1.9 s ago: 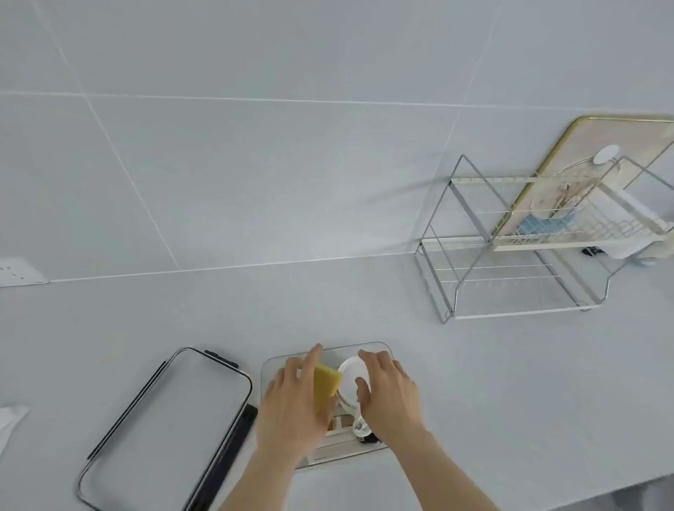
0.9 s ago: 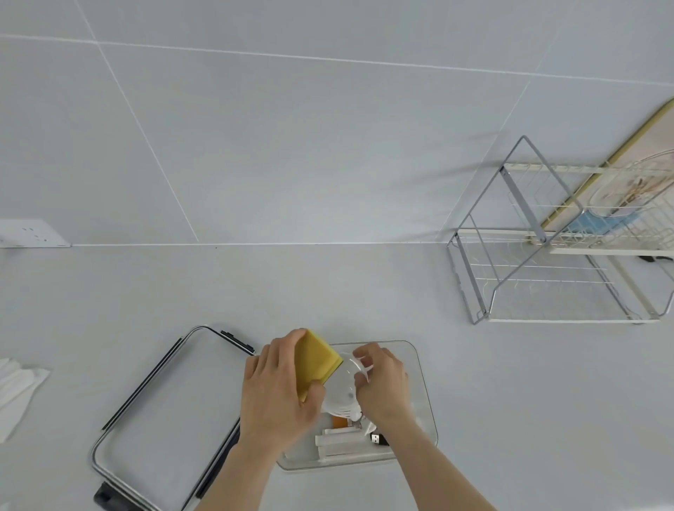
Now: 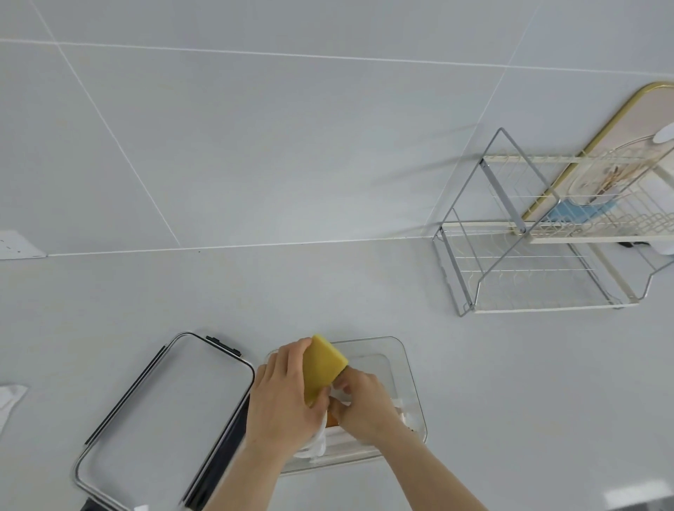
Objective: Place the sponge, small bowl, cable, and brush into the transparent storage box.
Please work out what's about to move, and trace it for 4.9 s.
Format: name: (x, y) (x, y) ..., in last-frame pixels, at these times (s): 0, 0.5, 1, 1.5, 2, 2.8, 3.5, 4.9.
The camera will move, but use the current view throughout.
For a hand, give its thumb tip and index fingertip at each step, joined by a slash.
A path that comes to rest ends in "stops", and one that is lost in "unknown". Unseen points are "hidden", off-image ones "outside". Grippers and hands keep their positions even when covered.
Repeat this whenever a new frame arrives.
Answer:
yellow sponge: (321, 366) (316, 356) (315, 388) (313, 378) (306, 383) stops
small white bowl: (316, 430) (324, 421) (380, 367) (377, 363) (385, 351) (365, 379) (369, 375) (371, 382)
coiled white cable: (363, 416) (363, 416) (363, 416) (363, 416) (378, 398) (310, 420) (312, 417) (298, 418)
black USB cable: (380, 437) (380, 437) (380, 437) (380, 437) (380, 437) (380, 437) (380, 437) (304, 468)
left hand: (328, 392)/(310, 343) (312, 381)/(305, 338) (296, 403)/(304, 372) (286, 413)/(307, 378) (378, 412)/(363, 379) (288, 443)/(300, 421) (289, 428)/(308, 401) (281, 417)/(299, 408)
right hand: (327, 398)/(333, 383) (335, 393)/(328, 384) (400, 353)/(393, 336) (394, 351)/(389, 339) (401, 348)/(398, 339) (391, 380)/(372, 355) (370, 399)/(358, 376) (319, 429)/(299, 430)

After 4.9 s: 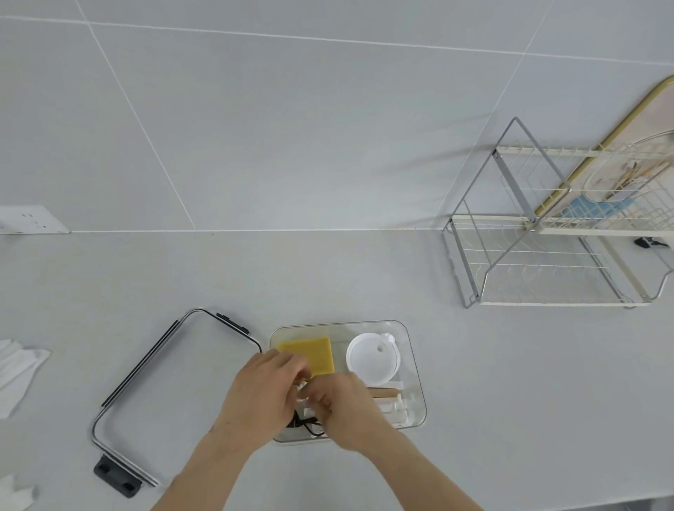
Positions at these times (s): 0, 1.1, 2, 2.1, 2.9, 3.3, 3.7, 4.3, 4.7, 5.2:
coiled white cable: (301, 392) (316, 405) (286, 392) (286, 392) (303, 398) (311, 401) (302, 399) (295, 397) (298, 397) (313, 383)
wooden-handled brush: (376, 393) (338, 395) (378, 352) (378, 352) (370, 362) (359, 393) (365, 381) stops
bunch of white wrapped straws: (390, 409) (390, 409) (375, 404) (375, 406) (356, 400) stops
left hand: (285, 389)/(302, 382) (293, 405)/(311, 385) (361, 401)/(357, 380) (360, 404)/(356, 384) (324, 391)/(335, 388) (283, 396)/(309, 364) (271, 398)/(301, 372) (272, 399)/(299, 372) (275, 390)/(298, 364) (285, 376)/(316, 344)
right hand: (321, 404)/(302, 404) (365, 397)/(349, 395) (376, 354)/(368, 350) (377, 355)/(367, 349) (363, 359)/(349, 357) (367, 383)/(346, 372) (319, 416)/(312, 413) (330, 413)/(306, 415) (324, 409)/(303, 409) (377, 380)/(358, 353)

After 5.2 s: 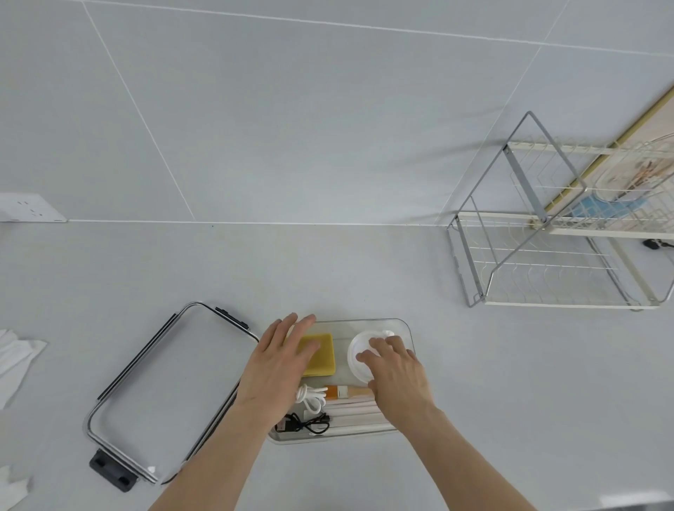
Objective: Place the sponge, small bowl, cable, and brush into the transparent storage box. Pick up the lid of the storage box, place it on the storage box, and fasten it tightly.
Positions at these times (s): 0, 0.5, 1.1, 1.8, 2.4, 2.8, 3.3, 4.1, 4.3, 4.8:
transparent storage box: (343, 379) (348, 365) (353, 357) stops
clear lid with black latches: (175, 391) (175, 391) (175, 391) (171, 394) (161, 339) (300, 280) (373, 255) (357, 347) (355, 356) (353, 356)
left hand: (285, 373)/(316, 342) (291, 358)/(325, 330) (289, 353)/(305, 318) (117, 425)/(75, 407) (74, 363)/(28, 344) (214, 270)/(209, 264) (299, 253)/(287, 243) (265, 355)/(283, 331) (285, 344)/(263, 320) (291, 348)/(268, 339)
right hand: (378, 379)/(359, 351) (380, 373)/(361, 348) (358, 336)/(351, 327) (206, 363)/(233, 323) (235, 296)/(254, 289) (375, 251)/(366, 270) (464, 271)/(455, 264) (422, 329)/(425, 317) (422, 346)/(425, 328) (420, 349)/(432, 341)

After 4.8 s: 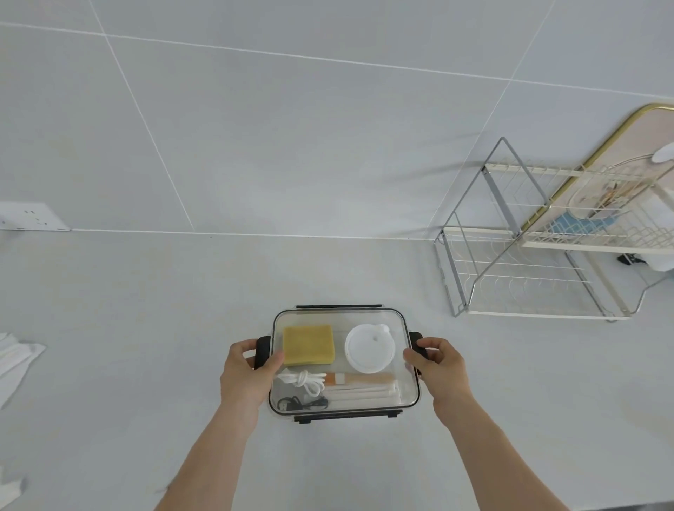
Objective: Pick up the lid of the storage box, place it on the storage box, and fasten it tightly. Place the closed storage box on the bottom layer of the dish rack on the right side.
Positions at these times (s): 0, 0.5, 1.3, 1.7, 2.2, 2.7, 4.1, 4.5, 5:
yellow sponge: (307, 345) (307, 345) (307, 345) (307, 345) (307, 345) (307, 345) (310, 314) (307, 275) (306, 213)
small white bowl: (370, 348) (370, 348) (370, 348) (370, 348) (370, 348) (370, 348) (368, 319) (374, 282) (393, 228)
coiled white cable: (303, 381) (303, 381) (303, 381) (303, 381) (303, 381) (303, 381) (315, 355) (313, 316) (313, 266)
black USB cable: (302, 404) (302, 404) (302, 404) (302, 404) (302, 404) (302, 404) (314, 370) (314, 331) hidden
wooden-handled brush: (358, 378) (358, 378) (358, 378) (358, 378) (358, 378) (358, 378) (354, 346) (358, 311) (372, 265)
transparent storage box: (342, 365) (342, 365) (342, 365) (342, 365) (342, 365) (342, 365) (340, 332) (341, 293) (351, 237)
clear lid with black latches: (342, 360) (344, 360) (340, 361) (340, 359) (341, 356) (338, 333) (341, 326) (342, 287) (351, 229)
bunch of white wrapped straws: (356, 394) (356, 394) (356, 394) (356, 394) (356, 394) (356, 394) (353, 361) (357, 324) hidden
left hand: (283, 352)/(262, 343) (285, 337)/(251, 320) (286, 335)/(267, 329) (288, 334)/(267, 315) (332, 311)/(334, 297) (329, 291)/(332, 284) (324, 331)/(287, 286) (323, 287)/(282, 239) (326, 227)/(277, 163)
right hand: (406, 354)/(417, 346) (402, 326)/(426, 313) (398, 328)/(404, 329) (340, 373)/(365, 321) (325, 423)/(341, 342) (319, 390)/(338, 321) (366, 325)/(406, 289) (372, 282)/(415, 247) (396, 222)/(454, 182)

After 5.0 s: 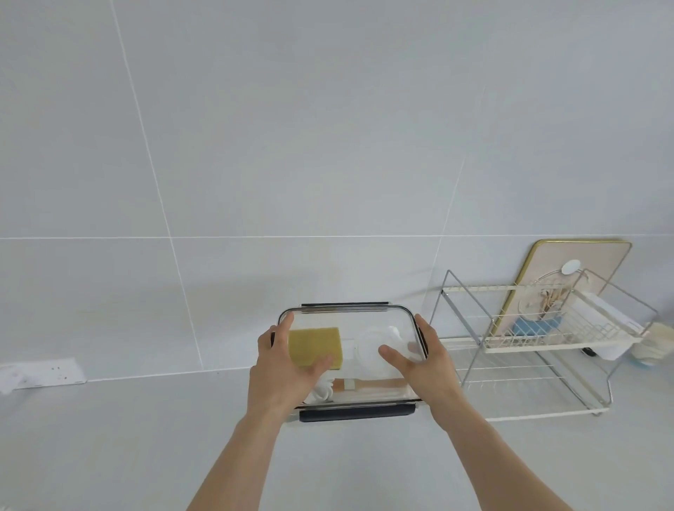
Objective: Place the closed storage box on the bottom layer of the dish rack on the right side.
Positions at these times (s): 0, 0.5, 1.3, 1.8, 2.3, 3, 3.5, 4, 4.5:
yellow sponge: (315, 348) (413, 378) (639, 370) (604, 355) (609, 339) (568, 324) (547, 313) (535, 311) (544, 310)
small white bowl: (380, 351) (459, 390) (597, 395) (566, 383) (566, 376) (538, 351) (523, 339) stops
coiled white cable: (321, 390) (396, 424) (540, 440) (517, 426) (523, 416) (497, 390) hidden hidden hidden
black USB cable: hidden hidden (557, 451) (532, 433) hidden hidden hidden hidden hidden
wooden-handled brush: (369, 384) (458, 423) (648, 409) (611, 391) (609, 378) (569, 355) hidden hidden hidden
transparent storage box: (350, 362) (424, 400) (554, 417) (529, 406) (524, 396) (501, 369) (489, 355) (483, 351) (489, 349)
clear lid with black latches: (350, 357) (427, 395) (572, 408) (545, 395) (542, 384) (516, 358) (502, 344) (495, 342) (501, 340)
left hand: (331, 357)/(291, 312) (409, 388)/(367, 341) (554, 413)/(516, 389) (528, 402)/(505, 385) (584, 420)/(550, 381) (529, 392)/(518, 362) (512, 376)/(501, 353) (504, 366)/(494, 348) (510, 368)/(498, 345)
right hand: (381, 347)/(417, 312) (460, 391)/(494, 357) (597, 398)/(604, 370) (565, 386)/(572, 364) (562, 377)/(567, 354) (538, 396)/(523, 357) (522, 377)/(510, 343) (513, 375)/(504, 342) (516, 371)/(509, 337)

